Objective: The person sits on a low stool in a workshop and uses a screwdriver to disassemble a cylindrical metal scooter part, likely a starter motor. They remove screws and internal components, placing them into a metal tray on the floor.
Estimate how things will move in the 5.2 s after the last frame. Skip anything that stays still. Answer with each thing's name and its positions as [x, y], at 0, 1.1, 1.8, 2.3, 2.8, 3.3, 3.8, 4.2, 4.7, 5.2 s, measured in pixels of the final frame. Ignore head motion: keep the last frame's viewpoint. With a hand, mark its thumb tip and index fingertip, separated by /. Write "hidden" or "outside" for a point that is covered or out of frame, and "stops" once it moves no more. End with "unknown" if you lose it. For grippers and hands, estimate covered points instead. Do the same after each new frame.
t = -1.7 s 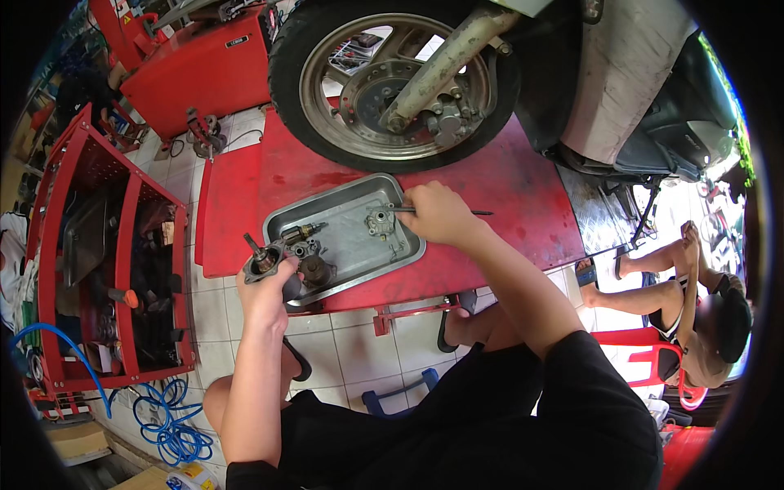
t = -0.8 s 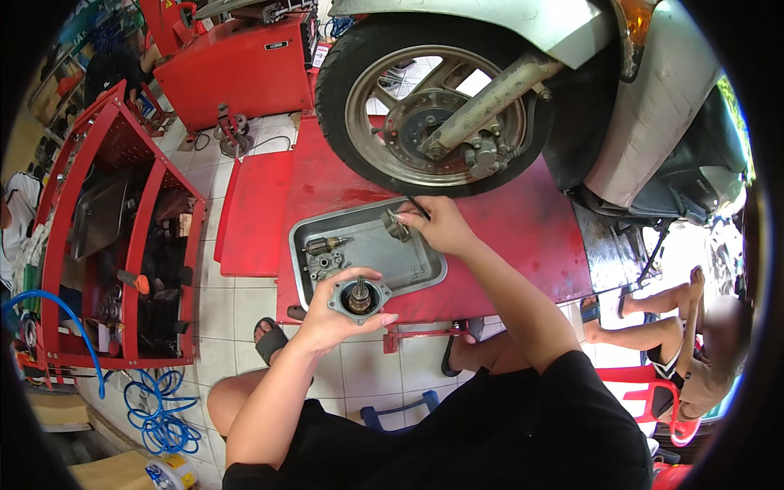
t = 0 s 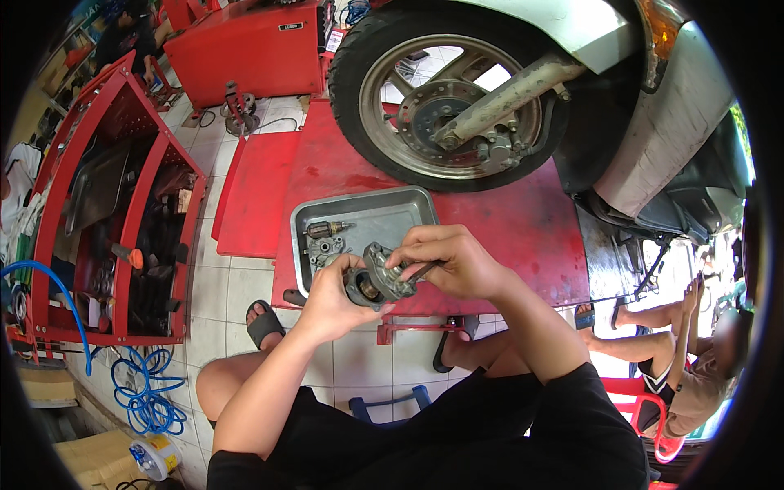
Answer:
metal motor end cap: [387, 272] [374, 290] [369, 286] [373, 285] [379, 291] [378, 289] [377, 286] [371, 275] [380, 284] [380, 286]
long black screwdriver: [423, 271] [406, 281] [413, 286] [398, 291] [399, 287] [396, 284] [395, 278] [399, 270] [391, 277] [395, 274]
left hand: [389, 307]/[363, 273] [385, 322]/[369, 284] [371, 311]/[356, 275] [376, 304]/[356, 271] [371, 303]/[358, 272] [362, 301]/[357, 269] [367, 301]/[355, 267] [374, 294]/[350, 263] [379, 307]/[360, 269] [377, 304]/[360, 266]
right hand: [421, 269]/[392, 264] [400, 294]/[384, 279] [408, 287]/[382, 274] [396, 287]/[394, 273] [384, 278]/[402, 279] [384, 277]/[401, 280] [380, 276]/[396, 274] [373, 306]/[378, 244] [385, 313]/[374, 262] [387, 316]/[372, 267]

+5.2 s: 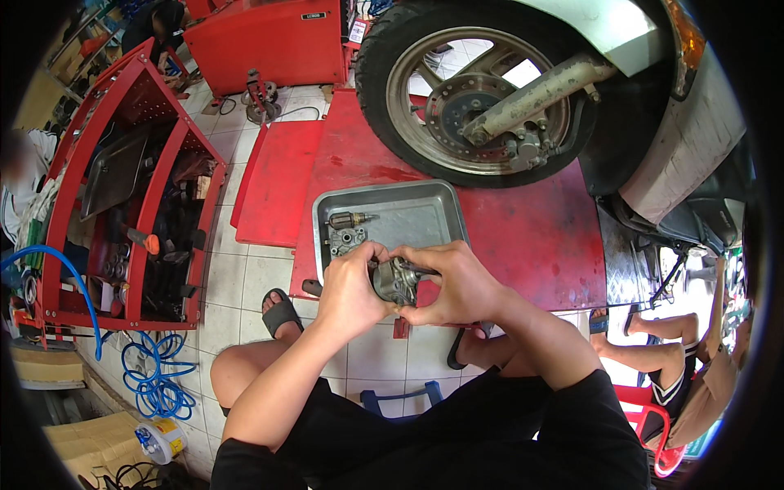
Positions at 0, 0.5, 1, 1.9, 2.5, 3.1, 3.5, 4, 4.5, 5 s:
cylindrical metal starter motor body: [383, 282] [395, 288] [375, 293] [317, 244] [336, 254] [351, 270] [379, 296] [396, 303] [390, 313] [342, 275]
metal motor end cap: [403, 281] [409, 272] [373, 267] [296, 215] [318, 223] [342, 238] [374, 262] [391, 270] [379, 278] [325, 245]
long black screwdriver: [419, 269] [411, 248] [436, 222] [458, 241] [459, 249] [456, 240] [441, 278] [458, 290] [455, 301] [471, 240]
left hand: [398, 299]/[383, 259] [414, 332]/[408, 254] [366, 232]/[395, 264] [262, 201]/[320, 206] [292, 208]/[355, 213] [318, 230]/[370, 222] [355, 242]/[394, 252] [367, 248]/[412, 251] [322, 236]/[403, 255] [295, 210]/[347, 228]
right hand: [409, 311]/[396, 261] [418, 306]/[407, 269] [432, 272]/[432, 201] [447, 255]/[444, 245] [439, 265]/[447, 252] [432, 251]/[435, 241] [396, 284]/[398, 252] [412, 286]/[417, 260] [406, 294]/[409, 270] [460, 248]/[459, 242]

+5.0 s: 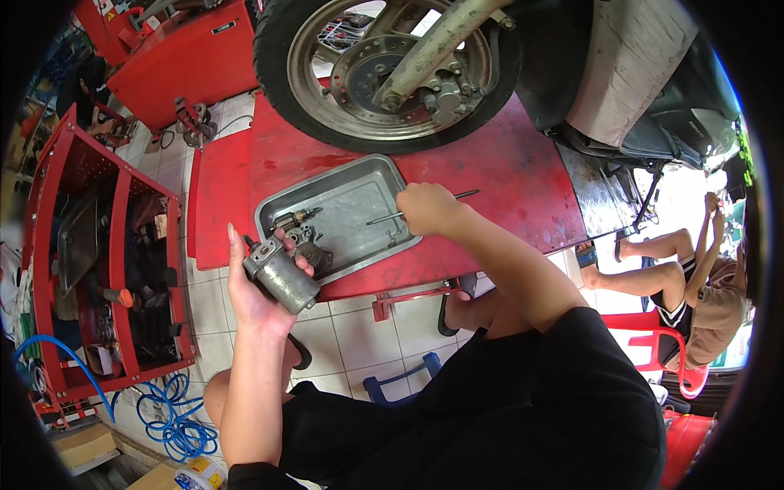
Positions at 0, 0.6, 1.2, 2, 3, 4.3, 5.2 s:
cylindrical metal starter motor body: [287, 281] [293, 283] [302, 284] [332, 295] [330, 297] [333, 298] [338, 305]
metal motor end cap: [262, 256] [273, 255] [284, 255] [318, 266] [317, 270] [322, 268] [324, 278]
long black screwdriver: [423, 207] [419, 212] [380, 196] [346, 256] [356, 249] [354, 275] [346, 275]
left hand: [225, 231]/[280, 233] [229, 231]/[290, 232] [243, 228]/[303, 233] [293, 232]/[330, 245] [295, 233]/[329, 245] [299, 233]/[331, 244] [295, 238]/[346, 248]
right hand: [413, 218]/[411, 212] [414, 224]/[410, 221] [390, 217]/[383, 207] [337, 266]/[329, 257] [331, 271]/[325, 266] [336, 273]/[334, 259] [325, 281]/[327, 264]

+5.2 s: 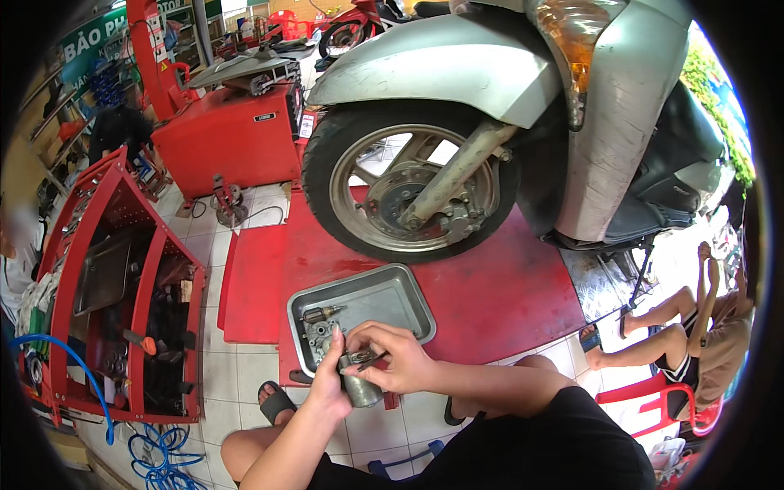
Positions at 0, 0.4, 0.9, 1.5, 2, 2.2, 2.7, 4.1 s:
cylindrical metal starter motor body: [361, 386] [362, 383] [365, 380] [365, 380] [365, 380] [365, 378] [363, 378] [343, 372]
metal motor end cap: [352, 363] [352, 359] [354, 356] [355, 357] [356, 355] [356, 354] [353, 354] [335, 344]
long black screwdriver: [372, 361] [383, 363] [380, 359] [383, 358] [387, 364] [383, 361] [382, 357] [397, 312]
left hand: [331, 328]/[371, 340] [328, 326]/[368, 338] [332, 324]/[369, 336] [337, 325]/[370, 338] [338, 324]/[371, 337] [338, 324]/[370, 336] [336, 322]/[362, 338] [308, 314]/[342, 334]
right hand: [354, 364]/[357, 352] [356, 362]/[360, 348] [356, 361]/[361, 347] [358, 360]/[360, 346] [362, 356]/[363, 347] [358, 360]/[362, 346] [360, 355]/[363, 345] [407, 303]/[390, 303]

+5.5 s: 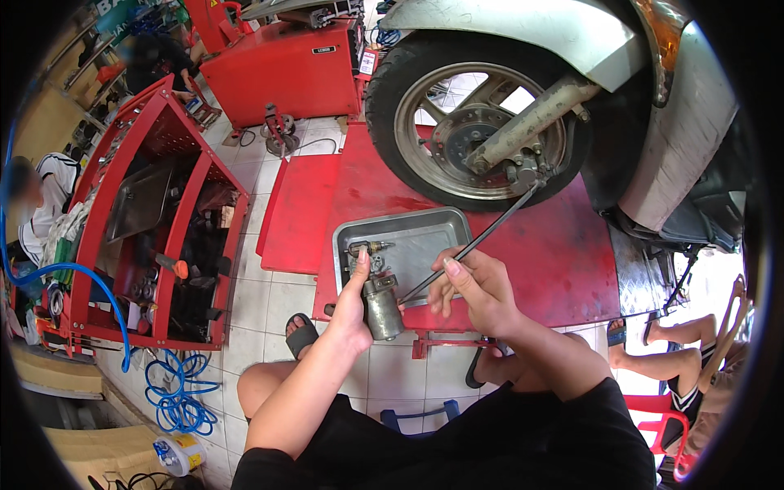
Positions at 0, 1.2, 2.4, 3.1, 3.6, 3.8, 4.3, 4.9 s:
cylindrical metal starter motor body: [383, 312] [397, 325] [398, 323] [381, 312] [377, 312] [376, 311] [386, 318] [392, 328]
metal motor end cap: [379, 283] [393, 297] [398, 295] [376, 283] [371, 282] [369, 281] [381, 289] [390, 298]
long black screwdriver: [472, 245] [477, 271] [499, 298] [460, 270] [455, 276] [459, 264] [440, 236] [421, 281]
left hand: [356, 250]/[389, 276] [375, 260]/[404, 285] [382, 260]/[401, 281] [354, 249]/[383, 276] unknown
right hand: [450, 264]/[435, 270] [436, 289]/[432, 241] [431, 297]/[424, 291] [470, 275]/[471, 269] [464, 284]/[466, 273] [465, 279]/[469, 267] [440, 274]/[432, 271] [416, 306]/[417, 290]

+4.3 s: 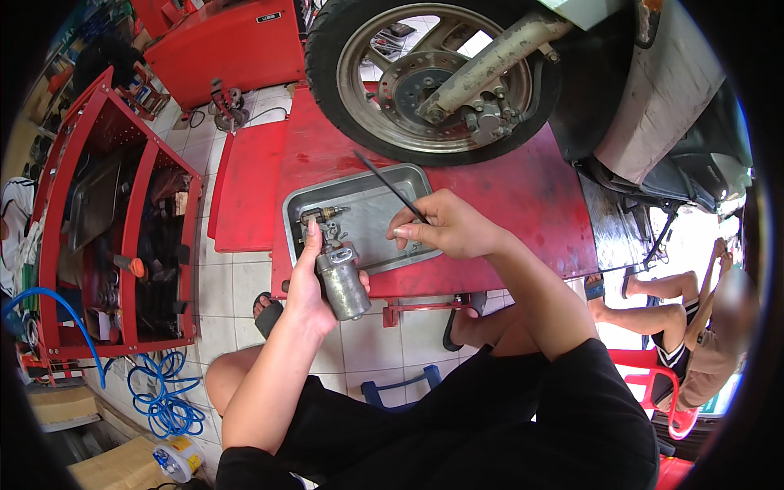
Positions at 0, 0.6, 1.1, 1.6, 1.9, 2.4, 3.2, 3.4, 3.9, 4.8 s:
cylindrical metal starter motor body: [345, 290] [354, 300] stops
metal motor end cap: [337, 258] [347, 268] stops
long black screwdriver: [397, 194] [378, 246] [363, 270] [368, 282] [382, 288] [384, 289] [379, 284] [379, 287] [389, 290] [389, 294]
left hand: [306, 221]/[349, 245] [319, 230]/[365, 256] [323, 228]/[368, 254] [326, 230]/[371, 258] [327, 229]/[374, 257] [324, 229]/[375, 257] [324, 228]/[374, 253] [324, 230]/[374, 257] stops
right hand: [400, 236]/[391, 234] [375, 274]/[375, 257] [378, 277]/[377, 257] [380, 279]/[378, 260] [380, 282]/[378, 262] [378, 281]/[380, 262] [378, 276]/[376, 260] [378, 278]/[377, 262] stops

